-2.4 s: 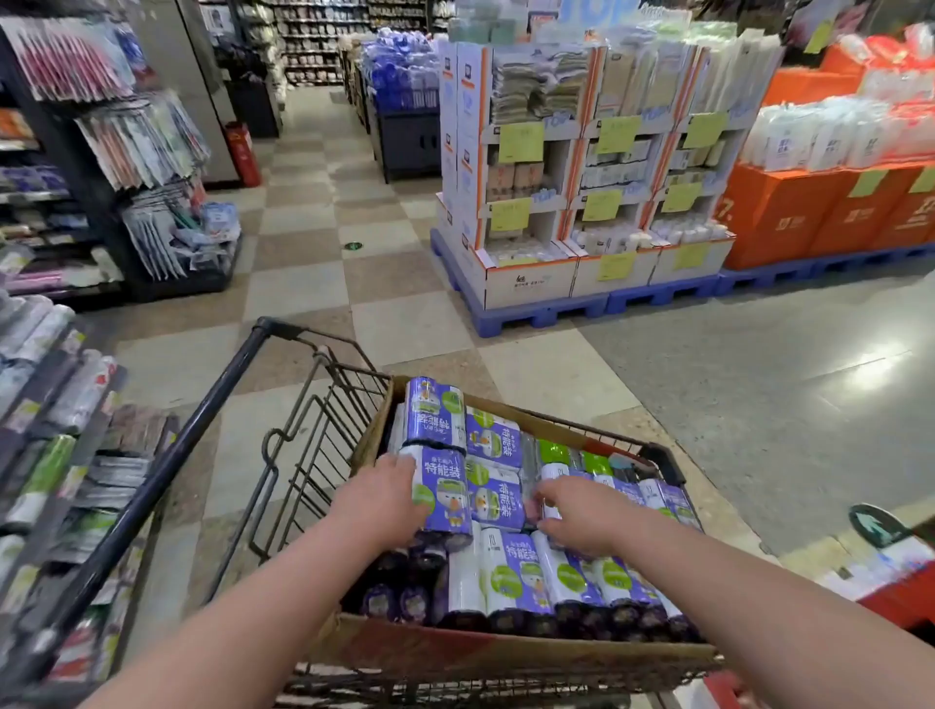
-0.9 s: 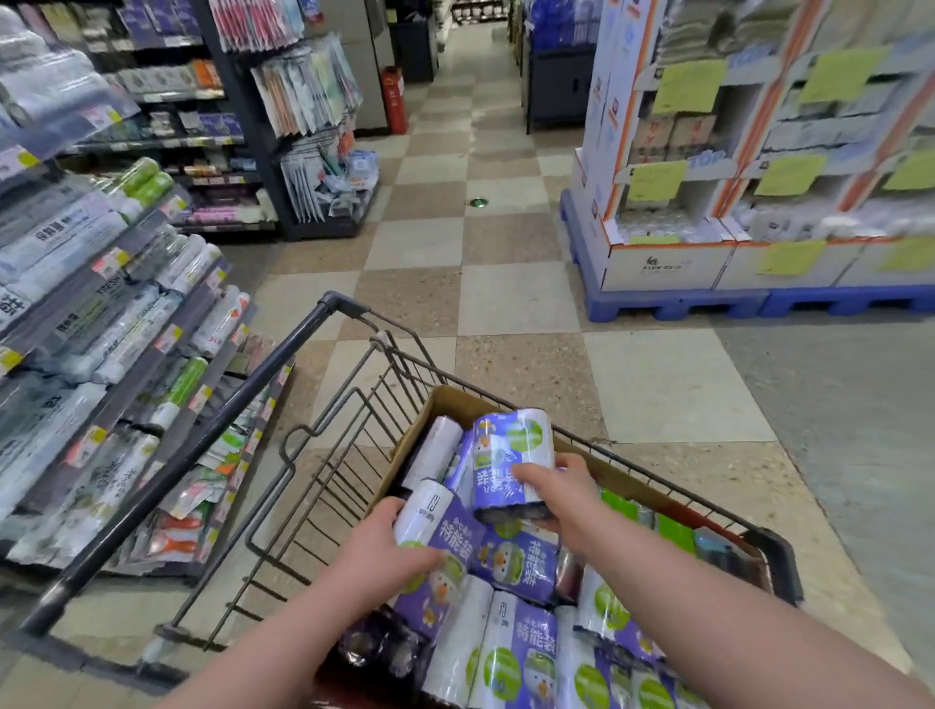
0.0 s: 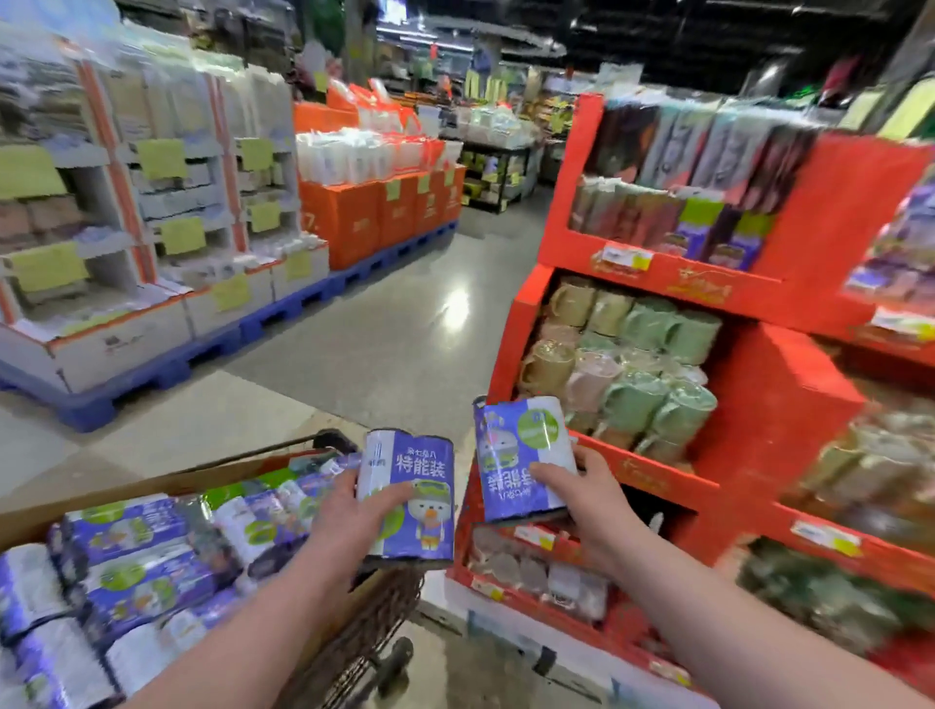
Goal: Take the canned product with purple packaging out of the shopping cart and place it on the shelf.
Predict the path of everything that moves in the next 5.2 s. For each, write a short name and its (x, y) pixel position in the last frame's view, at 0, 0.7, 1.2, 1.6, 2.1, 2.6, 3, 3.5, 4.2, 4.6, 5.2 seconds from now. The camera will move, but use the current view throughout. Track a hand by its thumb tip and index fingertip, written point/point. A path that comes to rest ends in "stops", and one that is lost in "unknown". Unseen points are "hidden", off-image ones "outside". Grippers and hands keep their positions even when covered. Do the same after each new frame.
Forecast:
purple twin-roll pack: (408, 494) (934, 559) outside outside outside outside outside outside outside outside outside
purple twin-roll pack: (523, 458) outside outside outside outside outside outside (920, 294) (900, 285) stops
left hand: (410, 489)/(394, 479) (877, 534)/(852, 522) outside outside outside outside/(926, 274) outside/(912, 263) (918, 267)/(889, 258) (914, 268)/(905, 259) (934, 276)/(903, 266) (920, 282)/(916, 283)
right hand: (519, 466)/(541, 448) outside outside outside outside outside outside (921, 299)/(924, 271) (919, 253)/(914, 258) outside (928, 314)/(930, 312)

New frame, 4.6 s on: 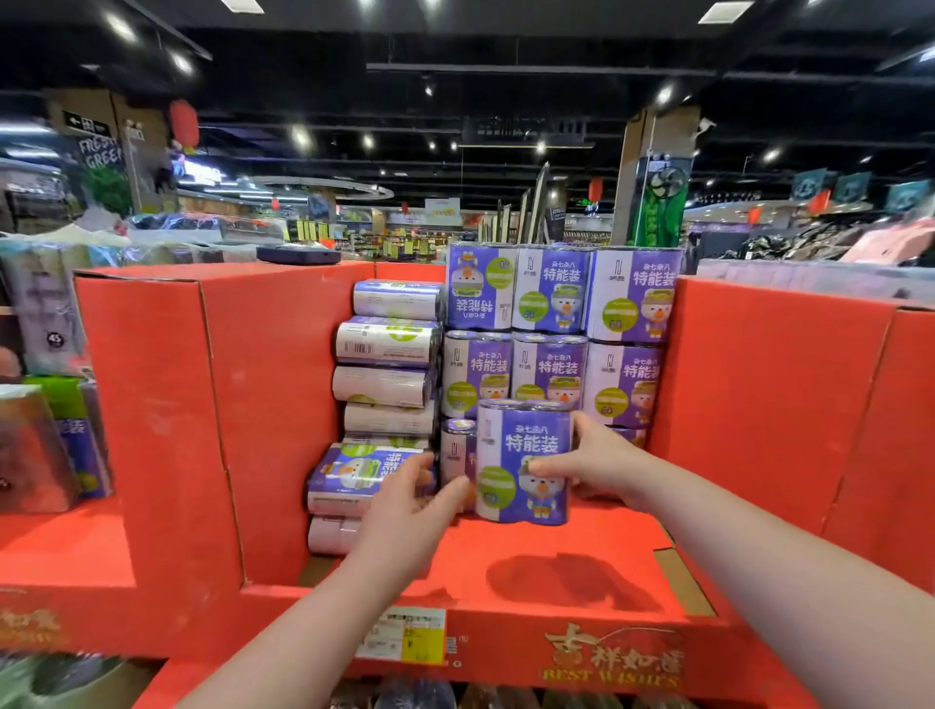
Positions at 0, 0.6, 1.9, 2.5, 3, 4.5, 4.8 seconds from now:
purple twin-roll pack: (523, 462) (552, 472) stops
left hand: (460, 477)/(434, 453) (439, 494)/(438, 494) outside unknown
right hand: (520, 474)/(534, 439) (540, 502)/(567, 477) outside unknown

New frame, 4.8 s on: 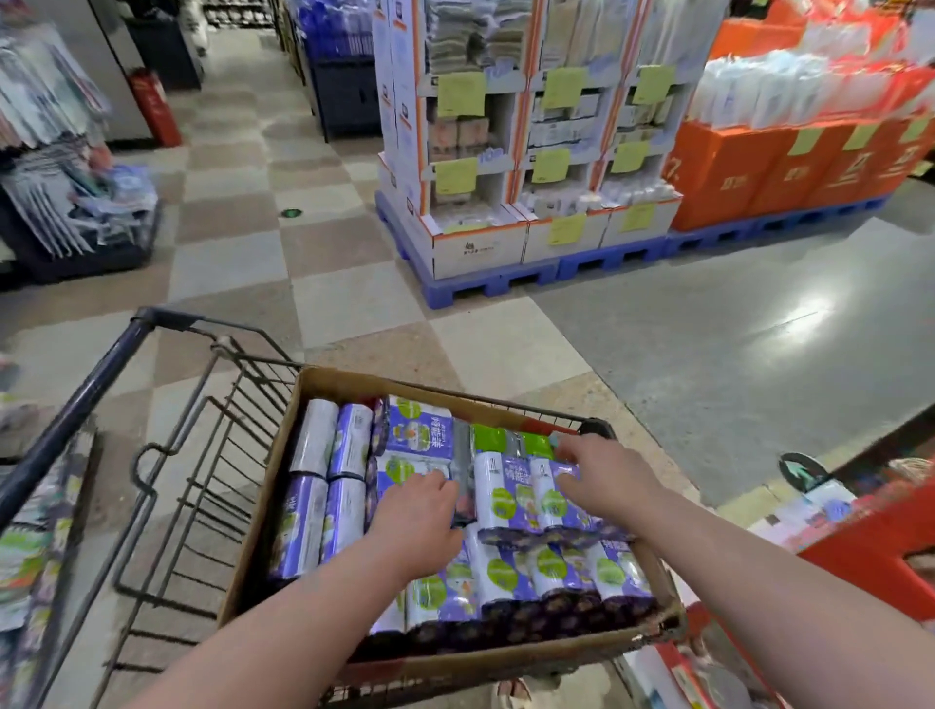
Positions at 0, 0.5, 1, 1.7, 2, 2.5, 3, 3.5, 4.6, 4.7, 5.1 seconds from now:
purple twin-roll pack: (504, 494) (508, 492) (498, 500) (555, 510) (773, 616) hidden hidden hidden hidden hidden hidden
purple twin-roll pack: (561, 497) (559, 495) (550, 504) (632, 553) outside hidden hidden hidden hidden hidden hidden
left hand: (462, 517)/(453, 489) (510, 487)/(475, 462) (512, 492)/(467, 486) (562, 505)/(540, 496) (809, 625)/(753, 593) unknown
right hand: (556, 467)/(556, 448) (572, 496)/(576, 476) (550, 499)/(569, 507) (623, 557)/(640, 562) outside unknown

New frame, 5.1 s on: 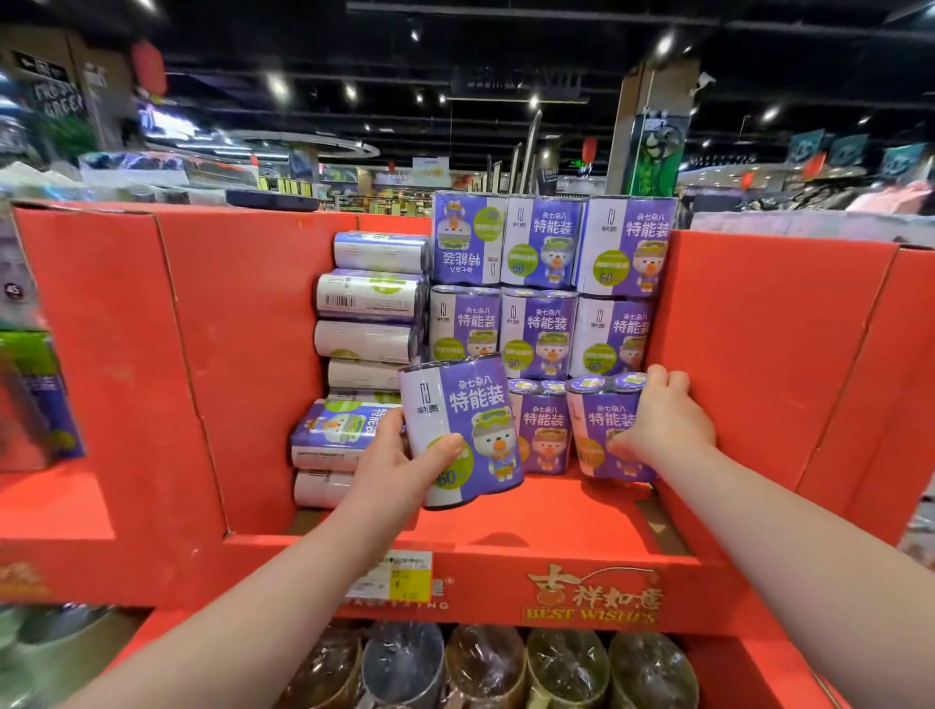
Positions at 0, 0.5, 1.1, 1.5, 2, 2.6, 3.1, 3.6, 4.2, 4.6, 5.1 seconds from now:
purple twin-roll pack: (462, 431) (462, 432) (466, 437) (470, 439) (473, 429) (544, 231) (541, 244) (542, 243) (559, 249) (559, 249) hidden
left hand: (457, 440)/(441, 415) (469, 440)/(445, 413) (470, 448)/(449, 410) (474, 450)/(451, 414) (479, 451)/(451, 392) (454, 442)/(429, 411) (452, 443)/(431, 417) (447, 437)/(435, 418) (456, 494)/(440, 475) outside unknown
right hand: (609, 447)/(649, 381) (629, 414)/(626, 380) (625, 398)/(621, 382) (596, 408)/(598, 382) (464, 411)/(445, 369) (534, 217)/(542, 186) (539, 245)/(535, 192) (552, 233)/(552, 169) (529, 442)/(519, 415) outside unknown

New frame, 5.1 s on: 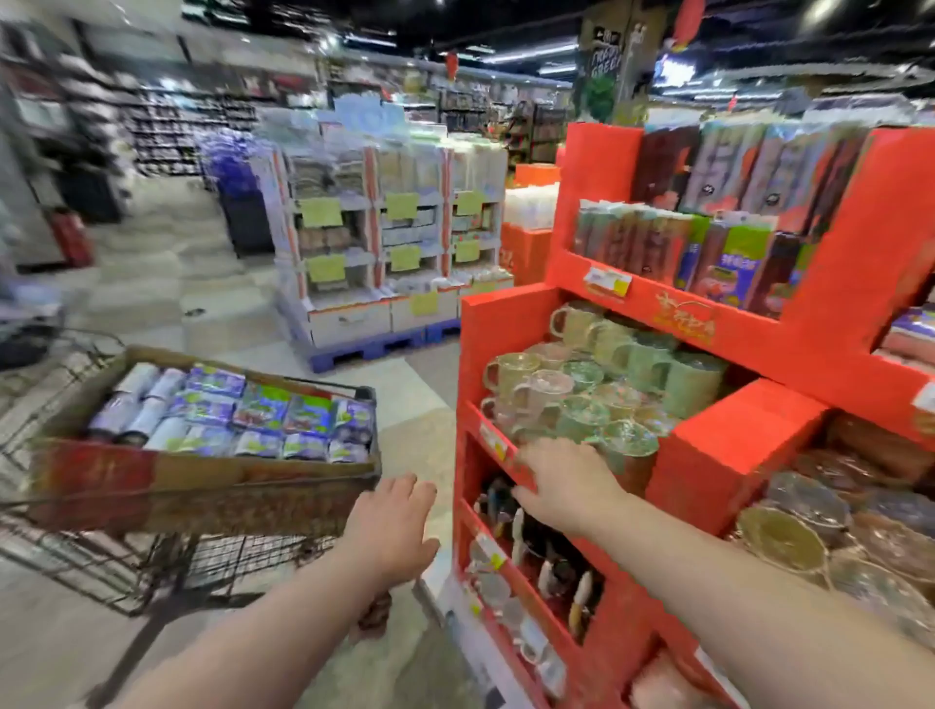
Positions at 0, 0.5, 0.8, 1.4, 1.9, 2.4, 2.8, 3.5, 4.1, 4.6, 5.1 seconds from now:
purple twin-roll pack: hidden hidden hidden hidden hidden (168, 420) (168, 420) (156, 428) (189, 379) (309, 397) (497, 496)
purple twin-roll pack: hidden hidden hidden (209, 448) (209, 448) (209, 448) (209, 448) (200, 452) (259, 395) (353, 416) (578, 579)
left hand: (441, 533)/(432, 485) (282, 565)/(279, 521) (252, 473)/(241, 443) (206, 401)/(196, 378) (177, 425)/(176, 408) (185, 431)/(169, 424) (183, 439)/(169, 421) (164, 426)/(143, 416) (173, 373)/(193, 375) (304, 387)/(316, 382) (495, 475)/(509, 464)
right hand: (511, 479)/(512, 458) (338, 445)/(337, 431) (324, 469)/(324, 459) (277, 426)/(279, 422) (243, 391)/(248, 388) (245, 443)/(267, 441) (227, 443)/(244, 439) (184, 440)/(221, 442) (241, 380)/(272, 388) (335, 407)/(355, 412) (559, 579)/(582, 573)

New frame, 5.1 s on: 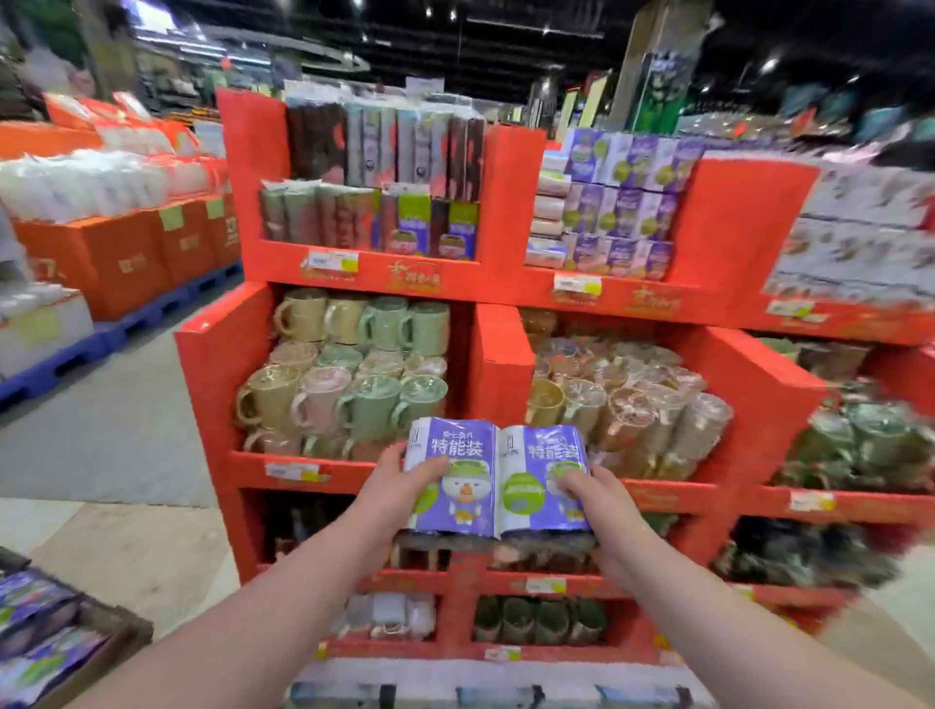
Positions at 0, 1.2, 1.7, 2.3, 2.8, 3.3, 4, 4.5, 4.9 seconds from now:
purple twin-roll pack: (451, 477) (648, 277) (594, 232) (558, 225) (567, 235) (622, 255) (613, 266) stops
purple twin-roll pack: (542, 478) (719, 282) (658, 237) (590, 260) (586, 259) stops
left hand: (450, 459)/(432, 448) (647, 258)/(640, 255) (588, 220)/(586, 217) (556, 216)/(551, 206) (567, 225)/(555, 213) (609, 250)/(590, 231) (579, 258)/(571, 256) (586, 271)/(576, 273) (591, 317)/(565, 314)
right hand: (549, 483)/(543, 473) (726, 268)/(720, 276) (658, 227)/(659, 233) (594, 262)/(600, 251) (586, 242)/(596, 237) (627, 248)/(629, 228) (617, 262)/(628, 244) (625, 253)/(621, 248) (603, 305)/(593, 302)

